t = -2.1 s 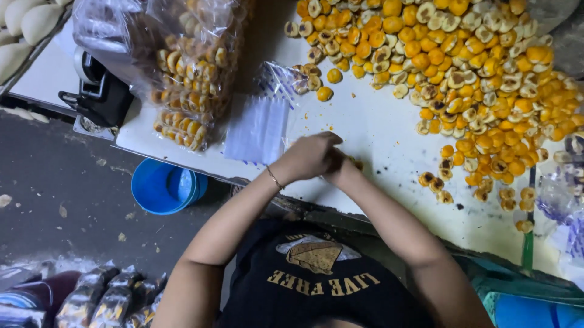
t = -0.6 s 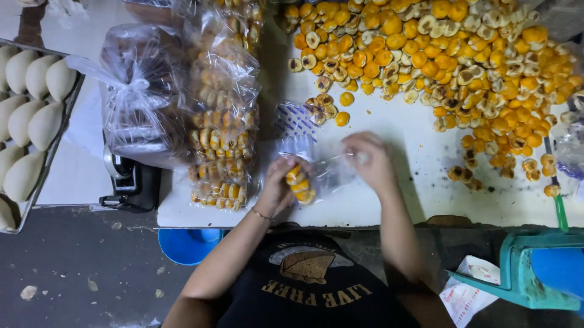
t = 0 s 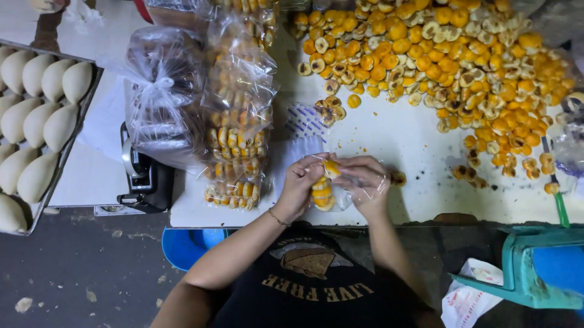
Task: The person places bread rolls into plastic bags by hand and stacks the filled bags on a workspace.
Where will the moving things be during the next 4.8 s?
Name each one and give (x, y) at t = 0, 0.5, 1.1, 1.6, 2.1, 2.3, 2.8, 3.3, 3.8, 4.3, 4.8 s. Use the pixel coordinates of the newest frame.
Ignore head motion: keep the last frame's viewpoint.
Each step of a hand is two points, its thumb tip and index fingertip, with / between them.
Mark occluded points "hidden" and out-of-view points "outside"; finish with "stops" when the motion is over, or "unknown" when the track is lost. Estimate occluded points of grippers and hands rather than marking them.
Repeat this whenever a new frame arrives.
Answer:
clear plastic bag of rolls: (328, 189) (343, 186) (242, 20) (241, 15) stops
clear plastic bag: hidden hidden hidden hidden hidden hidden hidden (364, 200) (363, 203) (328, 211) (323, 204)
handful of yellow bread rolls: (322, 194) (340, 188) (243, 24) (242, 18) stops
handful of yellow bread rolls: hidden hidden hidden hidden hidden hidden hidden hidden hidden (396, 135) (373, 151)
left hand: (324, 165)/(327, 157) (331, 175)/(331, 173) (201, 4)/(216, 2) (316, 202)/(308, 199) (309, 195)/(305, 197) (302, 186)/(297, 193) (314, 189)/(309, 194) (362, 197)/(362, 192) (344, 202)/(348, 197) (318, 209)/(321, 207) (305, 197)/(310, 195)
right hand: (330, 180)/(339, 169) (364, 199)/(352, 171) (362, 184)/(355, 170) (329, 125)/(316, 109) (288, 37)/(291, 27) (294, 45)/(301, 28) (339, 106)/(332, 90) (366, 199)/(365, 186) (384, 154)/(395, 143) (390, 140)/(394, 133) (369, 161)/(376, 150)

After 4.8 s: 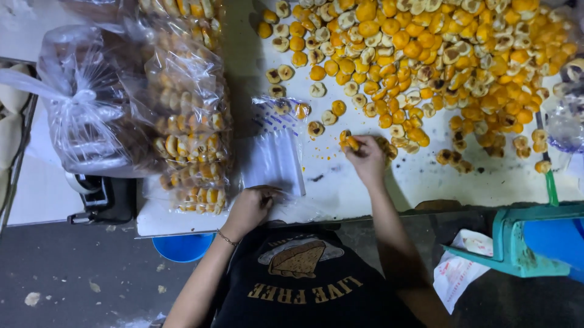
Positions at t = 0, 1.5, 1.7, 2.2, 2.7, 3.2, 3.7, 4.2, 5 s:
clear plastic bag: (292, 206) (310, 203) (318, 193) (334, 180) (338, 204) (294, 184) (307, 190) (180, 15) (177, 22)
handful of yellow bread rolls: (349, 141) (313, 129) (319, 124) (321, 163) (324, 210) (287, 188) (307, 189) (184, 24) (178, 27)
small yellow bread roll: (339, 108) (339, 108) (339, 108) (339, 108) (339, 108) (311, 160) hidden hidden hidden
left hand: (272, 199)/(278, 197) (305, 204)/(310, 191) (314, 191)/(319, 181) (342, 178)/(336, 172) (308, 194)/(314, 183) (275, 167)/(278, 168) (291, 209)/(294, 160) (129, 11)/(146, 24) (283, 197)/(274, 179)
right hand: (345, 152)/(352, 140) (312, 137)/(314, 127) (319, 143)/(325, 115) (349, 197)/(343, 182) (346, 230)/(321, 194) (317, 173)/(320, 160) (319, 214)/(293, 188) (340, 196)/(332, 173) (285, 181)/(284, 180)

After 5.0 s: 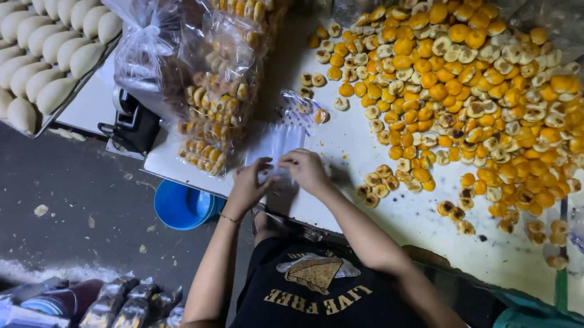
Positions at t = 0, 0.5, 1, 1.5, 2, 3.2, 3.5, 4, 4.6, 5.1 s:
clear plastic bag: (276, 171) (278, 193) (272, 193) (268, 187) (283, 191) (338, 185) (327, 198) (273, 172) (281, 158) (280, 143)
handful of yellow bread rolls: hidden hidden (337, 97) (332, 109) (376, 126) hidden hidden (263, 177) (283, 166) (275, 147)
small browned bread roll: hidden hidden hidden hidden (321, 122) (321, 122) (321, 122) (322, 121) (271, 130) hidden
left hand: (274, 178)/(272, 160) (266, 187)/(274, 180) (255, 184)/(261, 184) (245, 179)/(260, 177) (266, 178)/(281, 181) (331, 184)/(342, 169) (330, 196)/(345, 186) (250, 150)/(262, 156) (291, 132)/(299, 130) (267, 121)/(271, 125)
right hand: (280, 163)/(279, 161) (326, 146)/(321, 143) (331, 99)/(337, 90) (336, 111)/(334, 101) (367, 127)/(376, 113) (325, 195)/(330, 178) (319, 198)/(325, 206) (319, 120)/(321, 107) (283, 143)/(280, 137) (306, 160)/(287, 123)

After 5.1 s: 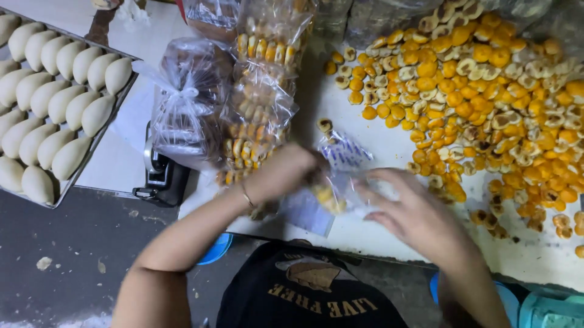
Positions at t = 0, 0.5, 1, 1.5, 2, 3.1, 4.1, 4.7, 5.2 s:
clear plastic bag: (333, 193) (264, 61) (266, 52) stops
clear plastic bag: hidden hidden hidden (378, 244) (373, 237) (342, 227) (383, 242) (375, 235) (374, 234)
handful of yellow bread rolls: (328, 198) (262, 65) (264, 60) (267, 53) stops
handful of yellow bread rolls: hidden hidden hidden hidden (467, 183) (464, 201) (454, 204) (409, 217) (373, 214)
left hand: (318, 175)/(325, 179) (236, 55)/(233, 50) (317, 223)/(310, 218) (360, 230)/(363, 241) (359, 242)/(365, 236) (332, 231)/(339, 227) (375, 249)/(379, 245) (383, 239)/(385, 224) (396, 236)/(402, 230)
right hand: (374, 216)/(356, 186) (372, 240)/(366, 221) (339, 231)/(332, 214) (407, 207)/(405, 209) (468, 192)/(475, 182) (458, 201)/(471, 196) (447, 203)/(463, 194) (409, 225)/(416, 198) (369, 228)/(369, 219)

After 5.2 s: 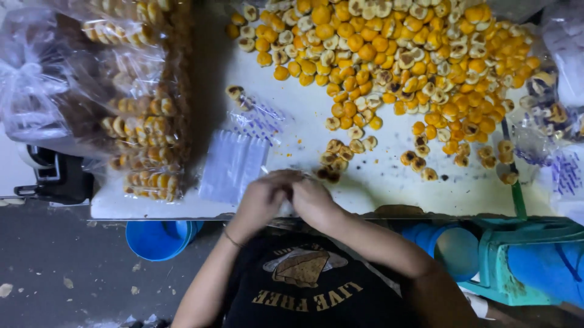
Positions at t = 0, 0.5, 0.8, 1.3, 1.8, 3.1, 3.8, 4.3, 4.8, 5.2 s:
clear plastic bag: (287, 193) (261, 171) (256, 166) (226, 161) (175, 80) (122, 46) stops
clear plastic bag: hidden hidden hidden hidden hidden (279, 202) (275, 218) (268, 213) (259, 185) (271, 168)
handful of yellow bread rolls: (288, 174) (250, 177) (249, 172) (230, 166) (174, 89) (122, 50) stops
handful of yellow bread rolls: hidden hidden hidden hidden hidden hidden (369, 143) (357, 128) (370, 118) (290, 165)
small yellow bread roll: (356, 133) (329, 123) (266, 146) (195, 133) hidden hidden hidden hidden hidden hidden
left hand: (292, 189)/(301, 182) (237, 149)/(243, 159) (238, 142)/(243, 148) (205, 135)/(228, 128) (135, 79)/(132, 82) (264, 192)/(261, 192) (258, 212)/(267, 205) (250, 199)/(259, 201) (248, 183)/(255, 176) (285, 167)/(291, 160)
right hand: (288, 189)/(288, 180) (324, 125)/(336, 120) (276, 154)/(281, 147) (241, 187)/(216, 138) (255, 160)/(242, 115) (308, 184)/(300, 186) (363, 149)/(371, 138) (347, 136)/(363, 121) (361, 124)/(376, 107) (283, 183)/(284, 153)

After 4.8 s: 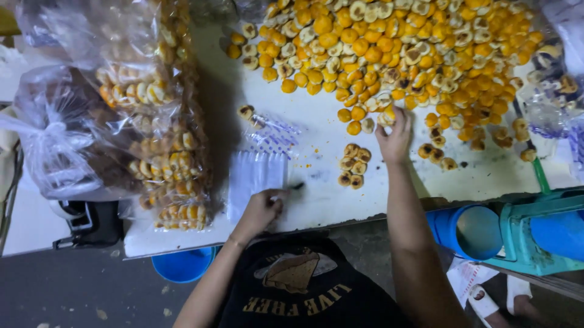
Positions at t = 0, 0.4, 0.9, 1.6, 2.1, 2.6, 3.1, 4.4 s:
clear plastic bag: (290, 202) (298, 183) (328, 196) (335, 199) (332, 211) (145, 78) (148, 112) (148, 112)
handful of yellow bread rolls: (387, 118) (315, 176) (321, 187) (331, 207) (337, 214) (144, 85) (149, 119) (149, 119)
small yellow bread roll: (368, 126) (368, 126) (368, 126) (360, 186) hidden hidden hidden hidden
left hand: (281, 202)/(285, 194) (314, 181)/(317, 172) (317, 188)/(301, 154) (324, 182)/(327, 185) (334, 234)/(314, 180) (118, 105)/(123, 108) (277, 214)/(268, 210) (286, 229)/(293, 218)
right hand: (379, 125)/(393, 107) (311, 195)/(309, 166) (327, 205)/(326, 188) (359, 188)/(362, 180) (364, 230)/(336, 218) (322, 217)/(306, 190) (286, 214)/(278, 196) (357, 126)/(359, 117)

